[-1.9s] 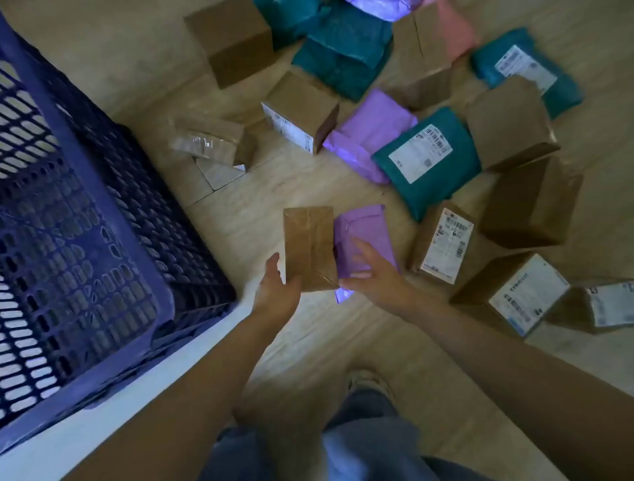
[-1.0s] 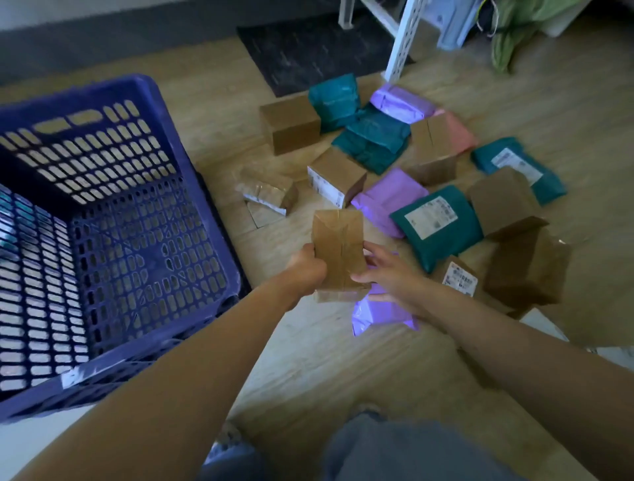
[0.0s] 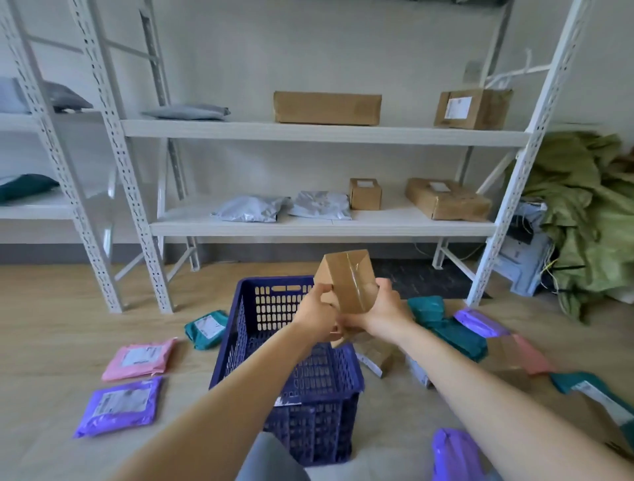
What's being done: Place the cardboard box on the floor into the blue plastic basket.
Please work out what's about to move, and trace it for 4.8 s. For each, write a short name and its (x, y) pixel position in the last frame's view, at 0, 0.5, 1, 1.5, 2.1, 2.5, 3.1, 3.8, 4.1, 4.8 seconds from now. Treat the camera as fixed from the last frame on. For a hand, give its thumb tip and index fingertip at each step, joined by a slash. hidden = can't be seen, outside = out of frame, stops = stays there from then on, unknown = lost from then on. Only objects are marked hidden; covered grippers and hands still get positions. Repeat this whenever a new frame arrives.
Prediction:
taped brown cardboard box: (347, 285) (312, 299) (302, 319) (297, 322) (296, 324) (297, 323) (304, 322) stops
left hand: (329, 315)/(336, 285) (295, 314)/(304, 273) (291, 335)/(300, 297) (291, 337)/(293, 309) (293, 335)/(291, 316) (287, 329)/(293, 311) (286, 317)/(295, 304) (349, 301)/(361, 285) (366, 321)/(380, 306) (359, 345)/(370, 332)
right hand: (332, 317)/(371, 280) (316, 338)/(327, 290) (311, 338)/(302, 297) (308, 336)/(297, 306) (305, 336)/(297, 312) (306, 331)/(294, 311) (314, 311)/(302, 297) (386, 308)/(374, 284) (406, 332)/(398, 307) (384, 360)/(390, 343)

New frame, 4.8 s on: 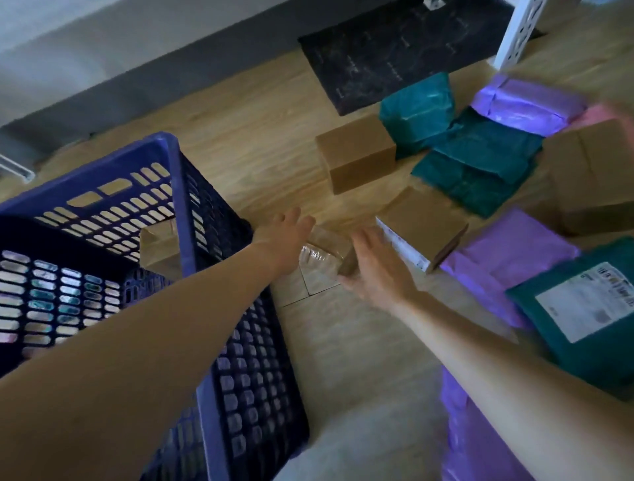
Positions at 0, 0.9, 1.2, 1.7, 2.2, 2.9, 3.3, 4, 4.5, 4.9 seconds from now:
small tape-wrapped cardboard box: (327, 252) (332, 257) (336, 238) (94, 248) outside (112, 321) (159, 293) (185, 283) (168, 299) (168, 299)
left hand: (288, 256)/(307, 219) (300, 266)/(320, 221) (311, 259)/(315, 196) (114, 287)/(56, 96) outside (115, 348)/(87, 290) (155, 317)/(137, 278) (181, 302)/(165, 258) (134, 307)/(121, 255) (33, 352)/(21, 257)
right hand: (339, 276)/(347, 235) (343, 290)/(346, 232) (353, 277)/(359, 200) (222, 294)/(155, 114) outside (164, 330)/(124, 276) (197, 301)/(168, 260) (214, 291)/(198, 252) (181, 298)/(159, 245) (67, 338)/(42, 237)

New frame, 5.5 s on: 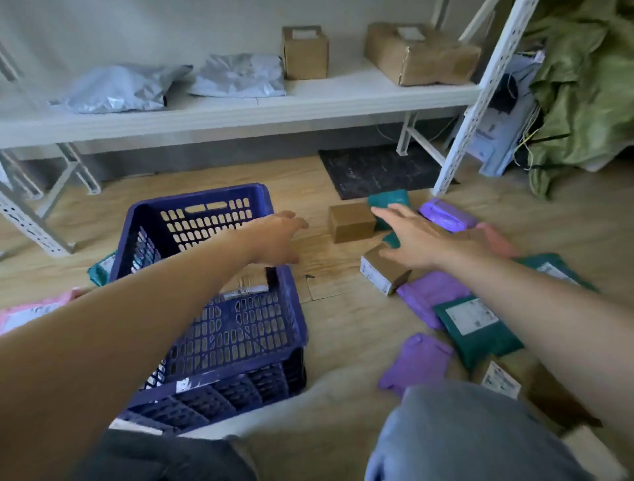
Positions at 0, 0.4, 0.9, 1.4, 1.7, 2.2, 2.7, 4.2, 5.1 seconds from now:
squarish cardboard box with white label: (385, 269) (385, 269) (385, 269) (384, 265) (379, 263) (377, 251) (354, 240) (235, 295) (246, 295)
left hand: (300, 260)/(308, 220) (363, 267)/(377, 239) (368, 275)/(384, 250) (362, 272)/(373, 250) (362, 276)/(375, 258) (355, 262)/(369, 235) (329, 257)/(343, 206) (221, 318)/(217, 275) (237, 309)/(231, 283)
right hand: (377, 248)/(372, 204) (410, 272)/(409, 234) (401, 281)/(410, 255) (388, 284)/(399, 260) (385, 280)/(393, 255) (385, 263)/(389, 238) (366, 239)/(369, 213) (243, 309)/(228, 274) (260, 304)/(243, 277)

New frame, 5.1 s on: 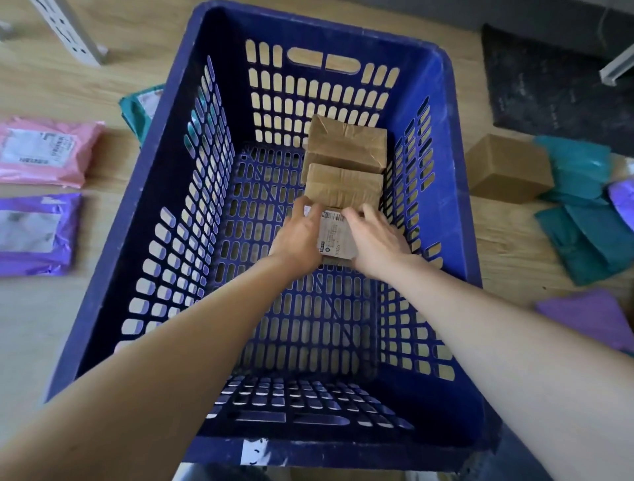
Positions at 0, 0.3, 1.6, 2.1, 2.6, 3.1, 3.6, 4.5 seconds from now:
left hand: (319, 253)/(321, 211) (320, 261)/(320, 215) outside outside outside outside outside outside
right hand: (357, 262)/(345, 210) (358, 260)/(345, 211) outside outside outside outside outside outside

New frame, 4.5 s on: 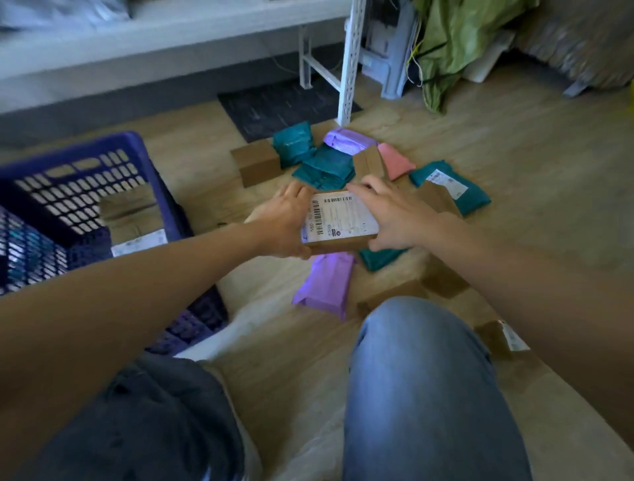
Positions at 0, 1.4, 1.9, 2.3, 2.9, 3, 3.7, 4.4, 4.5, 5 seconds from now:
cardboard box with large white label: (339, 220) (98, 264) (132, 275) (140, 272) stops
small cardboard box with barcode labels: (505, 338) (505, 338) (505, 338) (505, 338) (505, 338) (505, 338) (505, 338) (520, 338) (515, 339) (507, 345)
left hand: (312, 255)/(312, 190) (86, 299)/(76, 246) (119, 300)/(117, 256) (130, 294)/(124, 255) (158, 212)/(156, 169) (193, 206)/(194, 164) (460, 275)/(475, 241) (532, 361)/(512, 305) (528, 361)/(510, 308) (517, 362)/(506, 320)
right hand: (368, 248)/(348, 184) (139, 271)/(104, 237) (168, 278)/(149, 250) (174, 274)/(150, 244) (189, 203)/(172, 163) (223, 202)/(212, 162) (512, 275)/(518, 233) (555, 355)/(553, 307) (553, 359)/(545, 310) (531, 358)/(533, 314)

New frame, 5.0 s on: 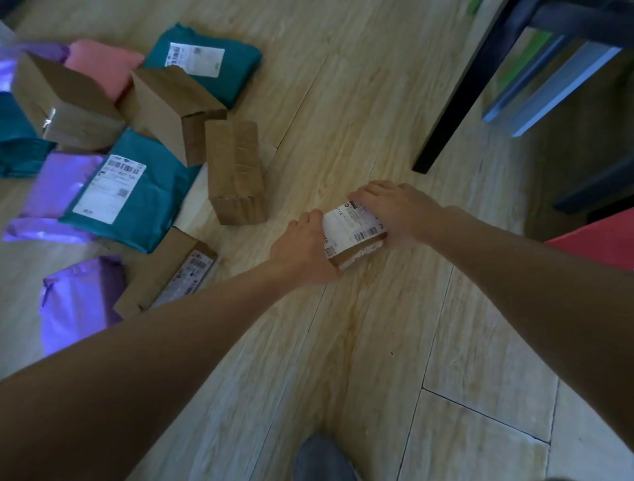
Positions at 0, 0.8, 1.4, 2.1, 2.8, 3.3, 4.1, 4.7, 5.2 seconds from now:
small cardboard box with barcode labels: (352, 234) outside hidden hidden outside outside outside outside hidden
left hand: (350, 265)/(323, 217) outside unknown
right hand: (365, 246)/(348, 188) (99, 291)/outside unknown

